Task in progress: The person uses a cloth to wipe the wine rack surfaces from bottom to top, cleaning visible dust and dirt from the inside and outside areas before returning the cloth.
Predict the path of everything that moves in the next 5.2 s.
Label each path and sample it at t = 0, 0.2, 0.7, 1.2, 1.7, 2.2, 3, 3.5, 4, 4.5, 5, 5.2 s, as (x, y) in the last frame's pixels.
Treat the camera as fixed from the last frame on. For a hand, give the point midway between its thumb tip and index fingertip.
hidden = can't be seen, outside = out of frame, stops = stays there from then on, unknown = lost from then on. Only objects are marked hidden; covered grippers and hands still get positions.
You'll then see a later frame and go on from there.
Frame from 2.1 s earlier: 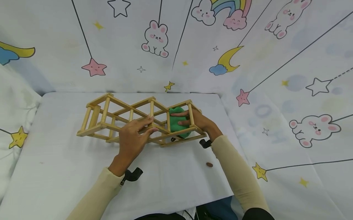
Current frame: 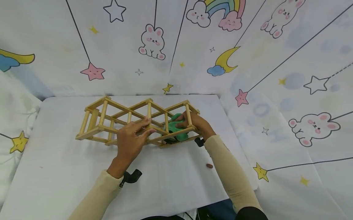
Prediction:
green cloth with black trim: (178, 128) (178, 128) (185, 125) (215, 106) (185, 124) (183, 123) (190, 115) (190, 99) (172, 107) (161, 119) (151, 121) (152, 122)
wooden lattice wine rack: (139, 122) (139, 122) (139, 122) (139, 122) (139, 123) (141, 124) (147, 122) stops
left hand: (153, 126) (154, 126) (153, 126) (153, 126) (149, 125) (105, 125) (116, 126) (120, 127) stops
right hand: (177, 125) (177, 123) (188, 121) (220, 101) (193, 113) (188, 114) (196, 104) (196, 95) (171, 107) (163, 114) (148, 118) (147, 119)

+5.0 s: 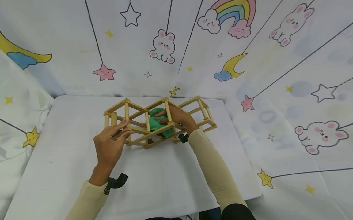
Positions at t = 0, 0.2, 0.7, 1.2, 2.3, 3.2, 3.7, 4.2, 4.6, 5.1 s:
green cloth with black trim: (159, 122) (160, 123) (159, 124) (159, 124) (159, 124) (172, 123) (187, 96) (158, 102) (157, 111) (155, 105)
right hand: (157, 119) (156, 120) (155, 121) (156, 121) (157, 121) (174, 115) (189, 91) (157, 101) (159, 109) (155, 104)

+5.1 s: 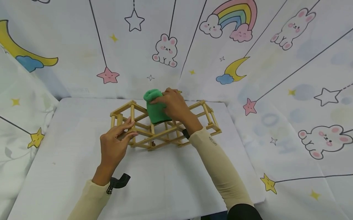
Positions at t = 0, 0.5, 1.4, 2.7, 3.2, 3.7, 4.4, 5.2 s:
green cloth with black trim: (157, 107) (157, 101) (159, 112) (144, 111) (144, 116) (140, 109) (131, 95) (118, 105)
left hand: (135, 128) (136, 128) (137, 128) (137, 127) (137, 126) (138, 126) (115, 133) (115, 137)
right hand: (157, 106) (156, 104) (158, 108) (142, 110) (143, 112) unknown

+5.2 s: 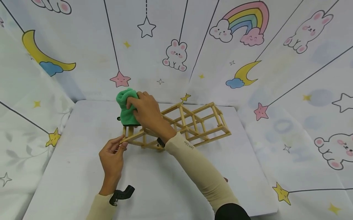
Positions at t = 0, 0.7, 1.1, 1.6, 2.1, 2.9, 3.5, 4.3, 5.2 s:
green cloth with black trim: (129, 108) (130, 117) (125, 108) (131, 118) (127, 112) (125, 107) (130, 118) (129, 116) (126, 104)
right hand: (132, 109) (136, 115) (130, 110) (133, 112) (132, 111) (130, 109) (133, 112) (132, 111) (129, 107)

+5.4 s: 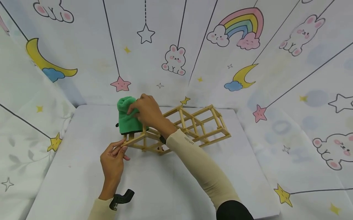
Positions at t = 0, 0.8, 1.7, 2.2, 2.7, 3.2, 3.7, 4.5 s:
green cloth with black trim: (129, 116) (127, 108) (164, 108) (154, 118) (169, 128) (185, 138) (181, 160) (173, 166)
right hand: (131, 113) (131, 112) (165, 107) (153, 121) unknown

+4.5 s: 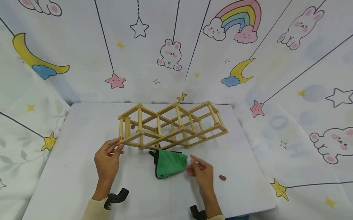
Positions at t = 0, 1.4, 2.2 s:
wooden lattice wine rack: (170, 126) (160, 114) (158, 114)
left hand: (122, 141) (115, 119) (113, 119)
right hand: (193, 157) (207, 114) (204, 113)

